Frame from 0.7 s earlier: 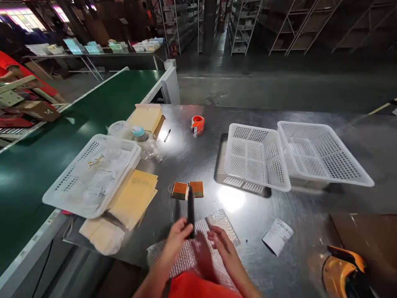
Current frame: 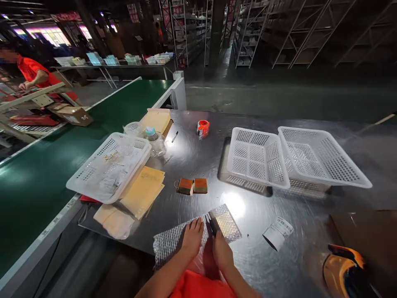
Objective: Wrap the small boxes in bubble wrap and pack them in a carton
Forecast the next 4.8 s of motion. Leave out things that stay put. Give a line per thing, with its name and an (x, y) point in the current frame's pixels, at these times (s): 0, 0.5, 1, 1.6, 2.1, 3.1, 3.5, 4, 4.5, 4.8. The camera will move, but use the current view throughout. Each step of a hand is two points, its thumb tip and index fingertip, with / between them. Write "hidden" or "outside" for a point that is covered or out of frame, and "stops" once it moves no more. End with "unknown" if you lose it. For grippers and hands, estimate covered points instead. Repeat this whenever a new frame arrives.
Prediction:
small box in bubble wrap: (226, 224) (226, 224) (226, 224) (219, 221) (217, 223) (221, 233) (209, 226) (213, 230) (211, 230) (205, 228)
bubble wrap sheet: (180, 242) (180, 242) (180, 238) (181, 233) (166, 181) (167, 171) stops
black utility knife: (213, 225) (214, 236) (254, 238) (251, 217) stops
yellow tape dispenser: (345, 272) (345, 272) (345, 272) (345, 272) (345, 272) (345, 272) (345, 272) (348, 281) (249, 263) (220, 242)
left hand: (198, 242)/(205, 223) (198, 244)/(204, 221) (196, 243)/(202, 221) (187, 219)/(188, 220) (165, 179)/(164, 169) (213, 227)/(216, 230) (207, 222)/(210, 222) (206, 234)/(213, 227) (207, 233)/(212, 233) (205, 234)/(209, 235)
right hand: (215, 237)/(211, 235) (224, 256)/(220, 248) (259, 252)/(262, 245) (223, 225)/(221, 214) (224, 225)/(224, 210) (226, 230)/(233, 224) (223, 228)/(223, 227) (329, 279)/(332, 282) (253, 265)/(250, 270) (225, 240)/(226, 251)

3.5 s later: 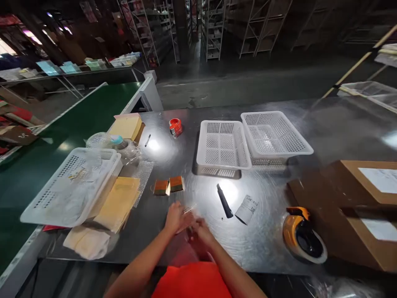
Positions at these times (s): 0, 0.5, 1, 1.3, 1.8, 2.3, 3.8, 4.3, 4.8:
small box in bubble wrap: (188, 219) (190, 223) (187, 223) (179, 223) (181, 219) (187, 219) (188, 210) (183, 205) (178, 200)
yellow tape dispenser: (303, 235) (301, 234) (210, 244) (184, 232) (180, 234) (186, 246) (190, 260) (185, 212) (184, 204)
left hand: (184, 216)/(187, 215) (182, 228)/(189, 219) (185, 227)/(189, 225) (182, 228)/(187, 227) (182, 225)/(182, 203) (180, 224)/(187, 213) (182, 224)/(186, 199) unknown
right hand: (199, 218)/(200, 216) (287, 236)/(291, 237) (214, 244)/(216, 249) (190, 230)/(195, 239) (185, 233)/(191, 244) (191, 253)/(194, 260) (194, 263)/(193, 264) (191, 215)/(192, 223) (189, 202)/(192, 211)

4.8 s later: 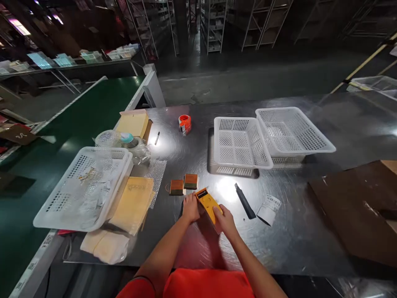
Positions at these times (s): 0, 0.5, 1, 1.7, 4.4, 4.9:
small box in bubble wrap: (197, 201) (204, 199) (200, 197) (192, 192) hidden (276, 175)
yellow tape dispenser: (209, 206) (219, 227) (221, 225) (255, 204) hidden hidden
long bubble wrap strip: hidden hidden hidden hidden (89, 200) (166, 226)
right hand: (213, 204)/(216, 213) (224, 231)/(226, 240) (228, 226)/(229, 235) (264, 209)/(267, 215) unknown

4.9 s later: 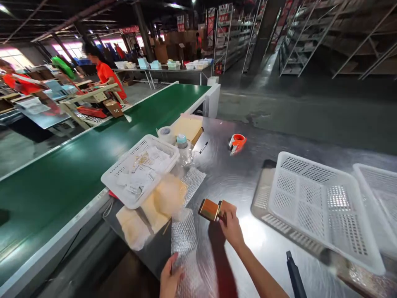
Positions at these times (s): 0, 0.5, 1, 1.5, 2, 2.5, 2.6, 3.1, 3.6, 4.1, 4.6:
small orange-brown box: (228, 211) (228, 211) (230, 218) (205, 287) outside outside outside (227, 266) (217, 265) stops
small orange-brown box: (209, 209) (209, 209) (209, 209) (213, 211) (245, 228) stops
long bubble wrap strip: (185, 248) (196, 250) (199, 246) (220, 232) (220, 232) (220, 232) (220, 232) (220, 232) (217, 222) stops
left hand: (184, 263)/(178, 254) (190, 256)/(190, 238) (171, 206)/(172, 192) (211, 222)/(219, 204) (244, 237)/(250, 216) (214, 258)/(216, 223) (213, 253)/(215, 221) outside outside outside outside
right hand: (222, 221)/(221, 212) (215, 238)/(213, 230) (236, 230)/(232, 212) (203, 294)/(196, 277) outside/(234, 292) outside outside (240, 284)/(223, 257) (229, 282)/(216, 260) (227, 282)/(216, 259) (226, 279)/(216, 259)

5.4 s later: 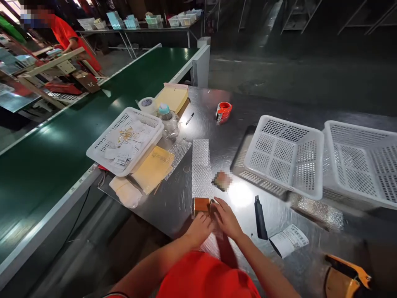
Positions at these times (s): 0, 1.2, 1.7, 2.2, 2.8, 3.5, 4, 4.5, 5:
small orange-brown box: (202, 206) (199, 215) (202, 204) (204, 196) (211, 232) (209, 225) (209, 217) (201, 211) (204, 212)
long bubble wrap strip: (201, 175) (202, 175) (202, 172) (202, 170) (203, 194) (202, 187) (205, 173) (198, 174) (196, 174)
left hand: (209, 226)/(213, 224) (202, 211)/(206, 206) (200, 204)/(202, 199) (204, 203)/(208, 197) (207, 244)/(209, 225) (208, 230)/(209, 219) (208, 219)/(210, 214) (204, 201)/(206, 202) (202, 208)/(205, 204)
right hand: (216, 211)/(210, 204) (208, 221)/(201, 215) (208, 207)/(203, 206) (205, 192)/(204, 193) (211, 212)/(207, 214) (201, 200)/(200, 198) (213, 155)/(214, 144) (209, 220)/(203, 215) (208, 220)/(203, 216)

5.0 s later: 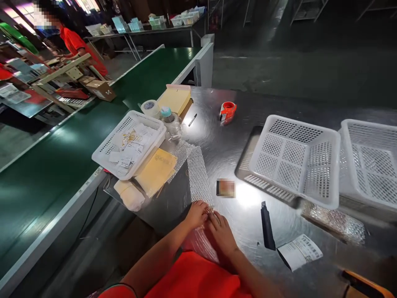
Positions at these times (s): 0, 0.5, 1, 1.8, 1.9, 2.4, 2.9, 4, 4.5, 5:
black utility knife: (267, 227) (267, 227) (267, 227) (267, 227) (267, 227) (268, 224) (218, 221) (277, 219) (297, 218) (297, 218)
small orange-brown box: (206, 218) (204, 216) (200, 201) (204, 222) (204, 222) (208, 231) (203, 233) (203, 233) (201, 232) (200, 228)
long bubble wrap strip: (198, 178) (194, 176) (194, 175) (200, 183) (200, 182) (206, 195) (208, 193) (206, 195) (206, 198) (171, 165)
left hand: (205, 214)/(208, 209) (205, 214)/(207, 210) (202, 206)/(199, 201) (201, 213)/(200, 211) (201, 213)/(202, 210) (202, 233)/(207, 220) (198, 221)/(201, 205) (199, 227)/(206, 204) (202, 194)/(200, 194) (166, 162)/(167, 165)

